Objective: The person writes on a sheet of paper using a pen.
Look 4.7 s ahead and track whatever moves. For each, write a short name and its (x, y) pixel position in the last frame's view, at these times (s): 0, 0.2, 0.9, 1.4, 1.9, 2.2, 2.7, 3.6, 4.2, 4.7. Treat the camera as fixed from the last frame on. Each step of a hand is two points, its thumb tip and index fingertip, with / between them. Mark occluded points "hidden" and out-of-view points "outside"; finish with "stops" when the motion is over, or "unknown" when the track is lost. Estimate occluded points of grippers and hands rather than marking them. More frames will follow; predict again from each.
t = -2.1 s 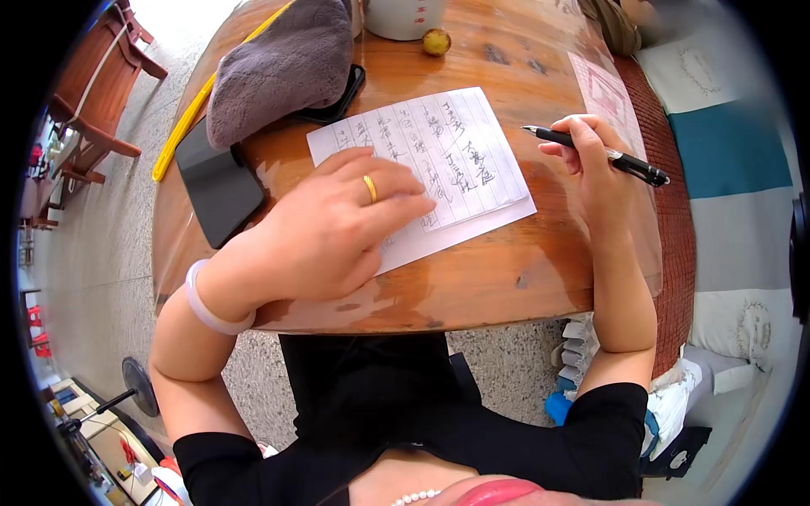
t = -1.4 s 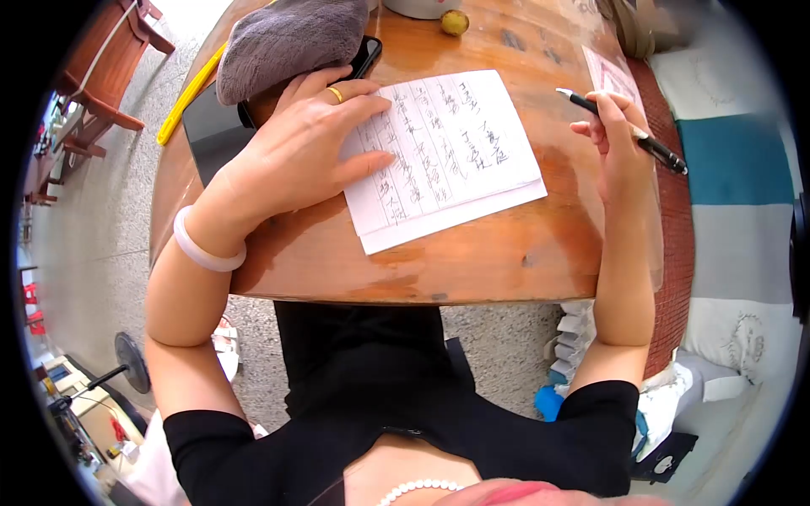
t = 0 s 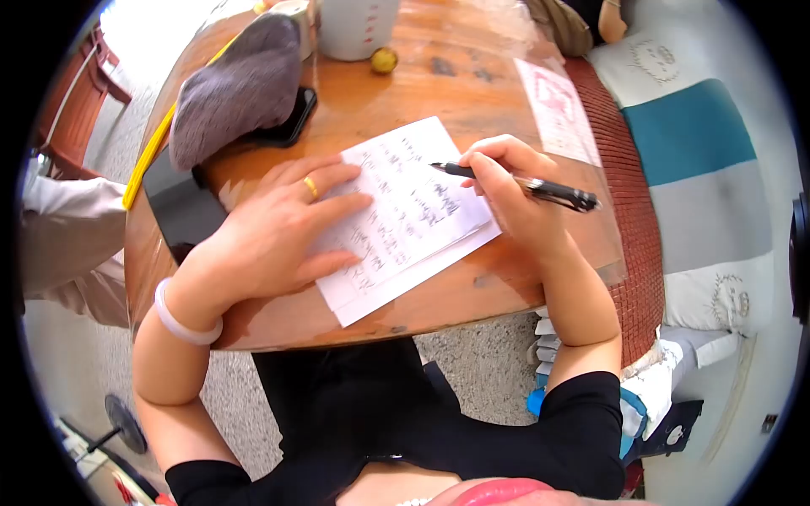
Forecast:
black and silver pen: (516, 185) (532, 157) (506, 190) (531, 162) (486, 220) (486, 216) (478, 220) stops
right hand: (472, 160)/(465, 162) (497, 131)/(484, 140) (473, 158)/(458, 169) (499, 137)/(485, 150) (436, 201)/(433, 202) (440, 200)/(434, 202) (435, 204)/(427, 203) (437, 202)/(429, 204) stops

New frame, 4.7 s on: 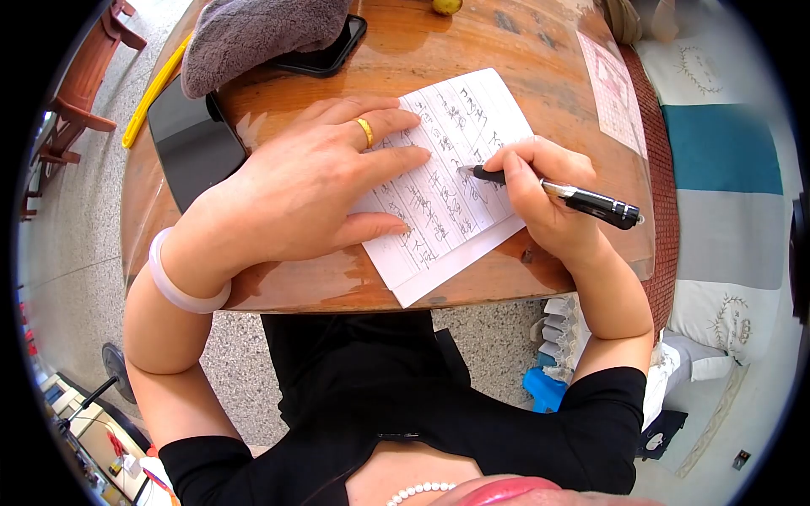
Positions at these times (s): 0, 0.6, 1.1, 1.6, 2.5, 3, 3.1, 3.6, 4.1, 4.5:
black and silver pen: (551, 191) (553, 191) (555, 195) (566, 204) (565, 200) (558, 204) stops
right hand: (508, 165)/(499, 168) (510, 166)/(499, 167) (510, 167)/(499, 171) (522, 175)/(509, 179) (522, 175)/(507, 181) (509, 181)/(500, 181) (508, 181)/(501, 181) (514, 177)/(504, 182) stops

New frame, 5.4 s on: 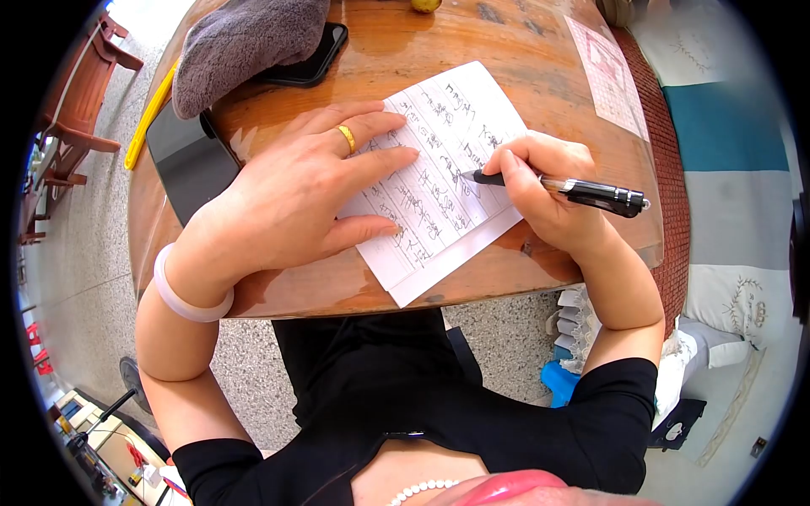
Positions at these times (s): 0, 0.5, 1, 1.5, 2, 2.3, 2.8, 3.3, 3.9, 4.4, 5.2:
black and silver pen: (554, 186) (559, 184) (568, 181) (562, 199) (559, 203) (558, 200) (560, 191) stops
right hand: (503, 162)/(495, 167) (513, 161)/(497, 173) (523, 162)/(507, 178) (515, 179)/(501, 186) (512, 182)/(499, 188) (512, 180)/(499, 187) (512, 169)/(500, 177) (513, 174)/(500, 182) (515, 177)/(504, 186) (509, 171)/(501, 180) (512, 169)/(502, 178)

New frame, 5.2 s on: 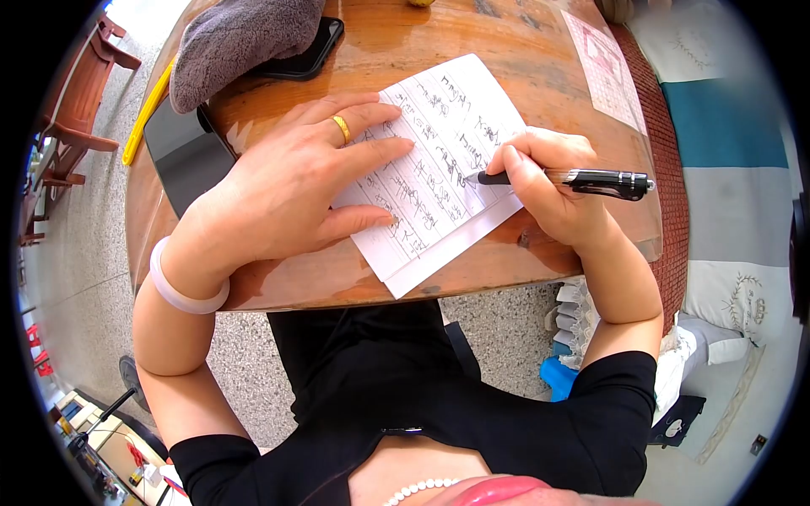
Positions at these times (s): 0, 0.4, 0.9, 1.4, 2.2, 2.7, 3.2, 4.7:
black and silver pen: (558, 180) (558, 182) (567, 181) (620, 98) (637, 97) (668, 119) (641, 102) (630, 94)
right hand: (506, 158)/(497, 167) (509, 161)/(499, 171) (518, 166)/(506, 176) (598, 64)/(579, 53) (624, 70)/(609, 62) (664, 84)/(648, 77) (629, 68)/(614, 68) (610, 63)/(597, 66)

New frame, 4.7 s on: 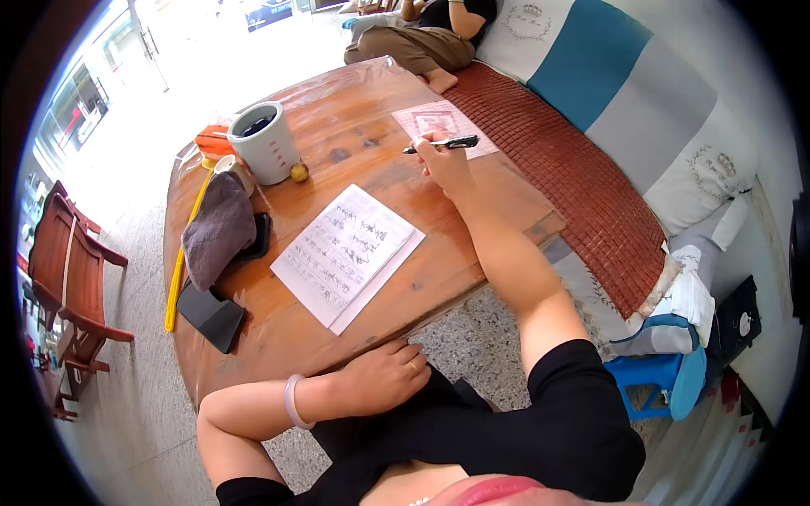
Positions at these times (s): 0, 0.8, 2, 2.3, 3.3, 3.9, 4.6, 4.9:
black and silver pen: (443, 144) (429, 155) (387, 183) (469, 64) (405, 173) (389, 196) (366, 223) (366, 233)
left hand: (409, 385)/(420, 370) (396, 340)/(411, 307) (393, 337)/(408, 303) (392, 334)/(403, 298) (394, 338)/(403, 292) (386, 327)/(399, 293) stops
right hand: (415, 139)/(413, 146) (398, 151)/(394, 163) (366, 173)/(363, 164) (436, 48)/(427, 45) (369, 171)/(370, 179) (357, 194)/(355, 207) (338, 225)/(338, 235) (336, 233)/(337, 243)

